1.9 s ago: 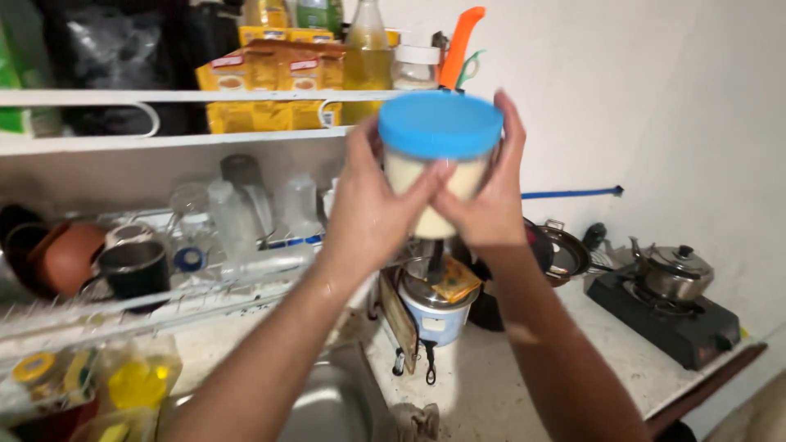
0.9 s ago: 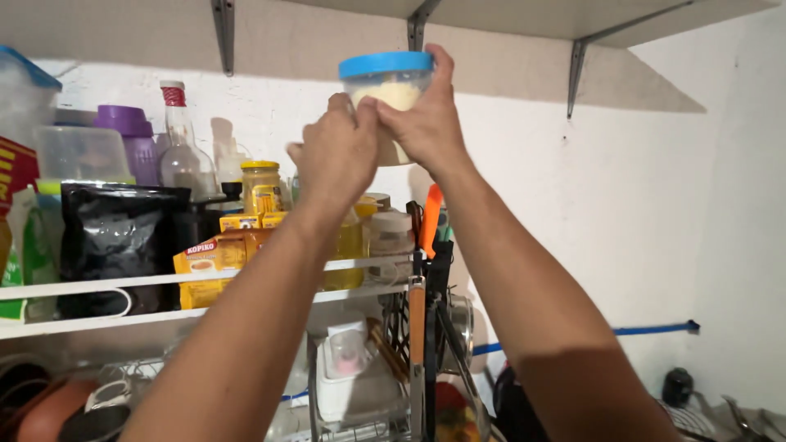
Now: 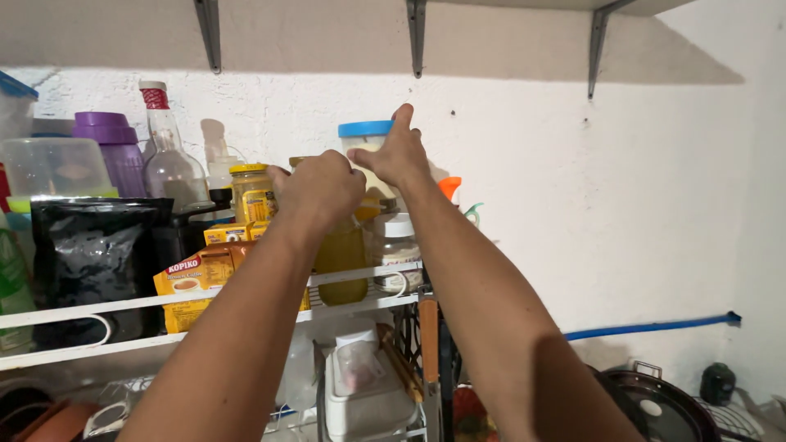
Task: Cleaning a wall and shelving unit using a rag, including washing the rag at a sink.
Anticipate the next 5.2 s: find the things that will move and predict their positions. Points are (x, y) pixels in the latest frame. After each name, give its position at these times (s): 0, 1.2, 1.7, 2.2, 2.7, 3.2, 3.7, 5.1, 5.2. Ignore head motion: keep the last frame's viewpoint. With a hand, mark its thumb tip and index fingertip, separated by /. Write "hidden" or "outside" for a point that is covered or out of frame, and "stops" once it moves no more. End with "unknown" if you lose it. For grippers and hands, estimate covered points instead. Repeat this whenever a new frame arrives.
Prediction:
plastic tub with blue lid: (371, 160) (351, 164) (308, 183) hidden hidden hidden hidden hidden hidden
left hand: (353, 179)/(341, 181) (337, 178)/(323, 146) (300, 289)/(297, 276) outside outside outside outside outside outside
right hand: (348, 158)/(395, 119) (355, 124)/(369, 119) (306, 250)/(316, 255) outside outside outside outside outside outside

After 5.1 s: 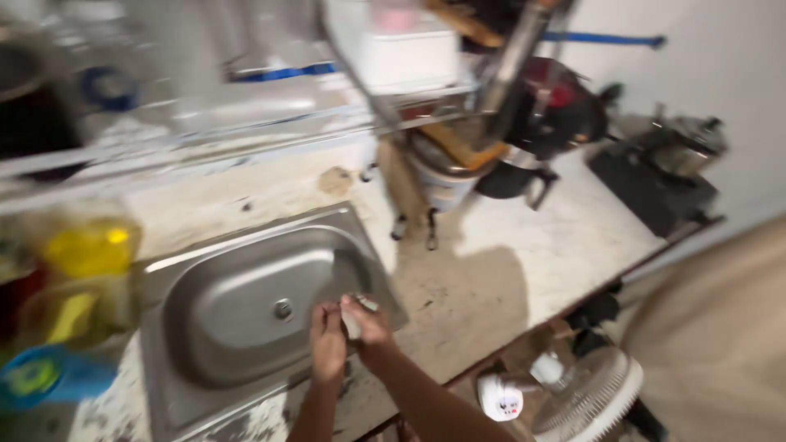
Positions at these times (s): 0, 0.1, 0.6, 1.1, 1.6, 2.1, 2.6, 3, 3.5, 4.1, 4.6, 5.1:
beige rag: (356, 316) (371, 303) (343, 286) (423, 305) (555, 349) (642, 364) (652, 315) (660, 243) (651, 237) stops
left hand: (333, 307)/(340, 307) (348, 299)/(353, 297) (330, 305)/(339, 310) (376, 300)/(381, 313) (573, 340)/(569, 336) (658, 359)/(651, 346) (650, 322)/(636, 308) (651, 302)/(636, 289) (713, 310)/(706, 289) (661, 315)/(654, 307) (667, 306)/(662, 300) (698, 287)/(690, 285)
right hand: (348, 299)/(343, 303) (357, 292)/(353, 294) (346, 286)/(349, 271) (423, 306)/(435, 292) (610, 343)/(584, 326) (703, 372)/(700, 355) (693, 316)/(695, 300) (704, 254)/(711, 236) (713, 309)/(709, 307) (668, 282)/(666, 283) (675, 305)/(671, 305) (695, 298)/(687, 295)

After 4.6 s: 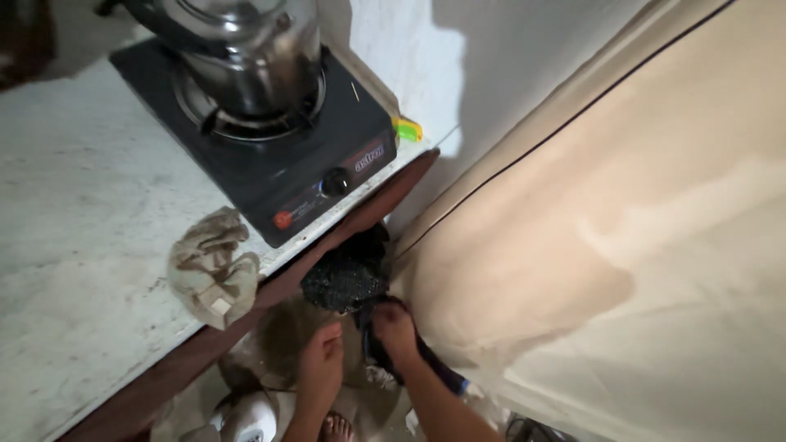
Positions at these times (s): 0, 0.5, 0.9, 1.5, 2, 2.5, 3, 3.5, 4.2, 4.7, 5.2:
beige rag: (214, 268) (214, 268) (214, 268) (185, 295) outside outside outside outside hidden hidden hidden
left hand: (338, 338)/(337, 326) (317, 343)/(318, 331) (256, 345)/(255, 327) (199, 386)/(192, 373) outside outside outside outside outside unknown
right hand: (378, 314)/(375, 313) (345, 341)/(340, 332) (254, 315)/(251, 297) (193, 291)/(182, 280) outside outside unknown

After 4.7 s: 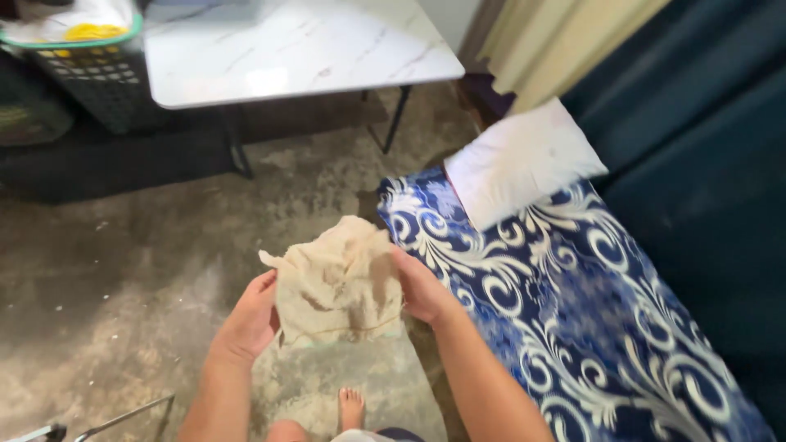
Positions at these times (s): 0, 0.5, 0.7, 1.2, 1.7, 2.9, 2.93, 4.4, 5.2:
beige rag: (338, 285) (262, 215) (231, 195) (203, 93) (208, 41) (218, 75) (218, 74) (221, 59) (242, 53)
left hand: (283, 275)/(304, 268) (206, 219)/(204, 230) (175, 186)/(165, 191) (157, 103)/(152, 83) (155, 41)/(159, 40) (191, 82)/(182, 88) (193, 81)/(184, 86) (200, 73)/(182, 77) (240, 58)/(237, 58)
right hand: (391, 258)/(371, 248) (306, 176)/(307, 168) (284, 148)/(280, 141) (253, 78)/(241, 54) (249, 17)/(246, 13) (250, 69)/(257, 69) (249, 69)/(257, 68) (238, 55)/(232, 48) (273, 71)/(272, 70)

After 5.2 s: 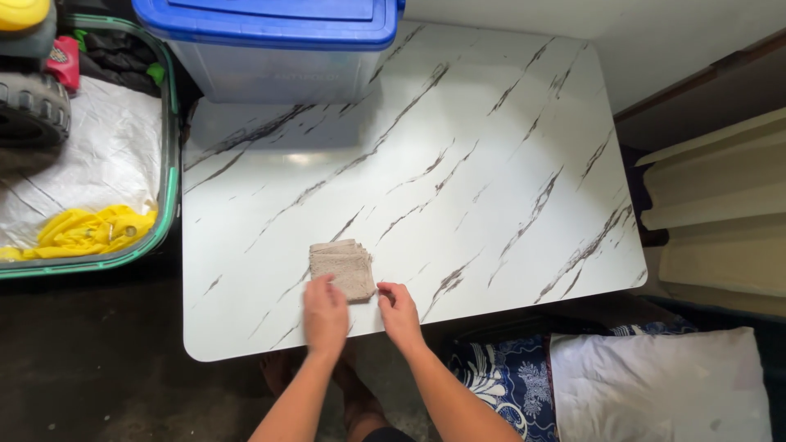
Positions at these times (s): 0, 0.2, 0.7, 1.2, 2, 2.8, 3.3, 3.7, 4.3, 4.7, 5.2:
beige rag: (341, 270) (342, 271) (337, 270) (292, 269) outside outside hidden hidden hidden hidden hidden
left hand: (338, 289)/(332, 278) (317, 294)/(310, 284) (316, 303)/(306, 286) (227, 340)/(225, 330) outside outside unknown
right hand: (381, 296)/(379, 284) (366, 288)/(374, 275) (328, 306)/(317, 268) (280, 292)/(270, 268) outside outside unknown

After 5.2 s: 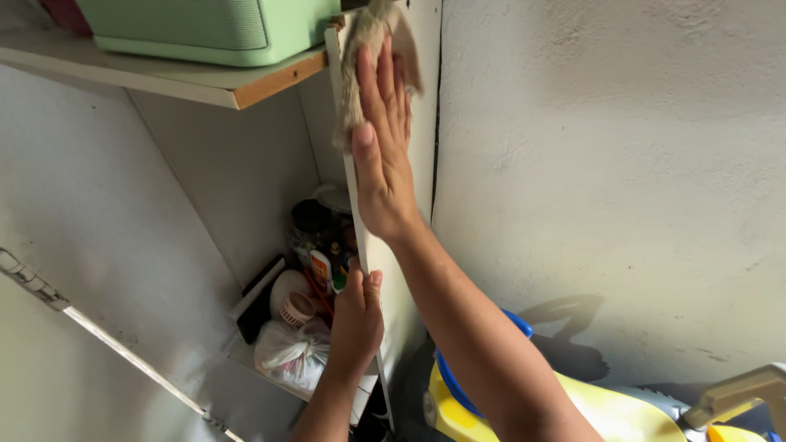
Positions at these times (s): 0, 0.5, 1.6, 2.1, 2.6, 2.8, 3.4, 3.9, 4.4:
beige rag: (376, 71) (423, 125) outside (181, 27) (175, 47) (269, 112) (55, 70) (122, 149) (331, 378)
left hand: (374, 271)/(373, 263) (369, 275)/(369, 271) (190, 197)/(201, 136) (62, 159)/(148, 81) (25, 171)/(144, 105) (75, 178)/(179, 125) (23, 175)/(117, 117) (118, 214)/(188, 174) (337, 356)/(339, 330)
right hand: (367, 127)/(369, 63) (425, 117)/(435, 103) (309, 72)/(317, 10) (165, 80)/(116, 31) (156, 100)/(99, 58) (310, 131)/(245, 73) (43, 101)/outside (122, 175)/(57, 135) (331, 363)/(333, 342)

